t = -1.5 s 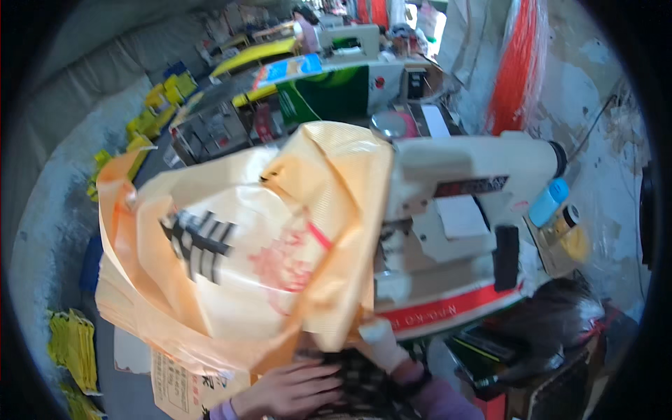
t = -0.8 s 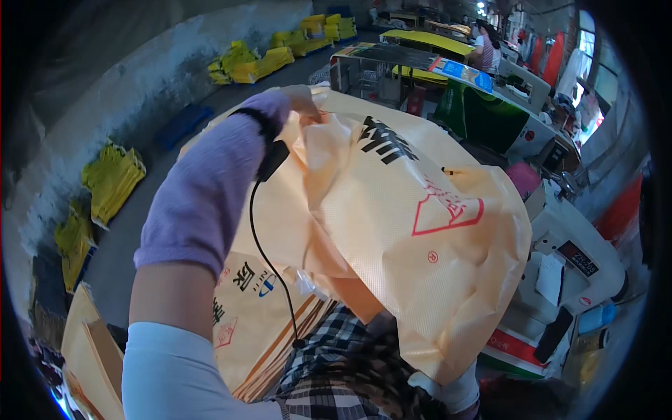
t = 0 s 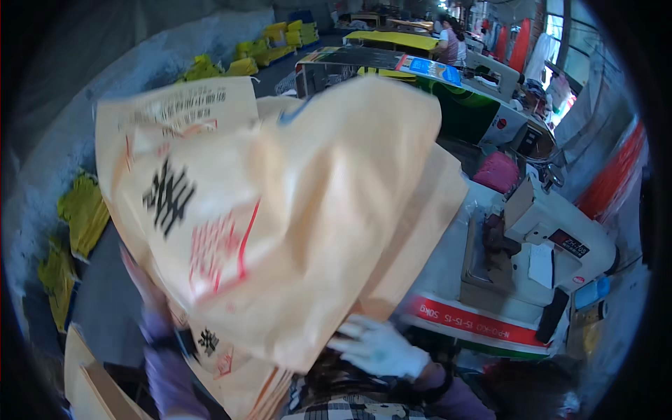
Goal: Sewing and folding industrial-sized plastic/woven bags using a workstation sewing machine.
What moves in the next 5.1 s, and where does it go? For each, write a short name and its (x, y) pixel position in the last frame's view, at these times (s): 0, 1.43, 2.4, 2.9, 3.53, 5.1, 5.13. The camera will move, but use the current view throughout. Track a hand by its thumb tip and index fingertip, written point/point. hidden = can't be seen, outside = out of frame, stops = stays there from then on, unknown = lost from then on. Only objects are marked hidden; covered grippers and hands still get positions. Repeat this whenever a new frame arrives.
peach printed woven bag: (278, 215) (168, 324) (217, 319) stops
peach printed woven bag: (422, 220) (422, 220) (422, 220) (422, 220) (374, 213) (403, 249) (401, 248)
left hand: (129, 246)/(138, 226) outside (233, 416)/(240, 416) (223, 401)/(212, 397) (391, 287)/(390, 292) (224, 342)/(228, 339) (221, 339)/(224, 337)
right hand: (354, 348)/(351, 328) (288, 309)/(284, 311) (323, 318)/(324, 319) (312, 342)/(310, 336) (428, 333)/(435, 321) (463, 272)/(475, 268) (457, 273)/(466, 269)

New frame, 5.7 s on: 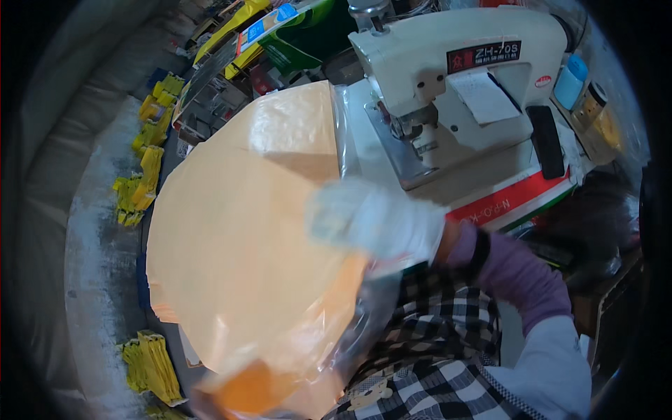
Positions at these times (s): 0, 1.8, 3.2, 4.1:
peach printed woven bag: (252, 278) (279, 210) (298, 186) (315, 189)
left hand: outside/(254, 417) (350, 302)/(357, 317) (408, 301)/(396, 295) (396, 277)/(400, 261)
right hand: (341, 258)/(334, 245) (408, 206)/(407, 190) (421, 224)/(420, 191) (436, 291)/(440, 245)

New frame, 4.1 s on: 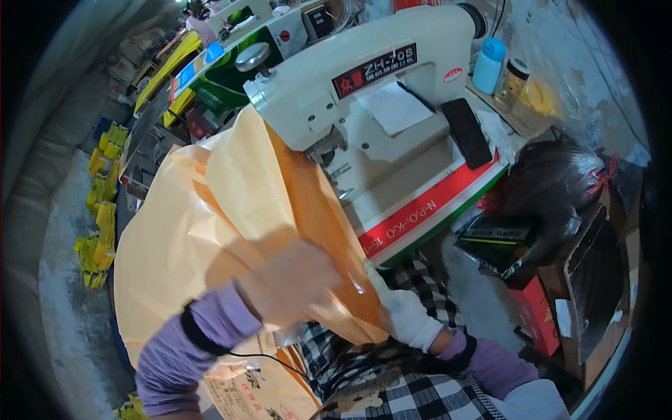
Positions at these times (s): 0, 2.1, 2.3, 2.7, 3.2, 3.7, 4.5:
peach printed woven bag: (247, 231) (221, 265) (201, 286) (225, 274) (249, 281) (222, 240) (196, 306)
left hand: (328, 298)/(329, 282) (355, 361)/(375, 320) (289, 212)/(287, 194) (333, 215)/(325, 186) (380, 299)/(388, 274) (184, 337)/(157, 316) (250, 404)/(254, 400)
right hand: (380, 302)/(371, 259) (354, 341)/(347, 336) (353, 348)/(351, 343) (369, 348)/(365, 339) (394, 323)/(390, 321) (339, 301)/(338, 287) (286, 216)/(271, 187)

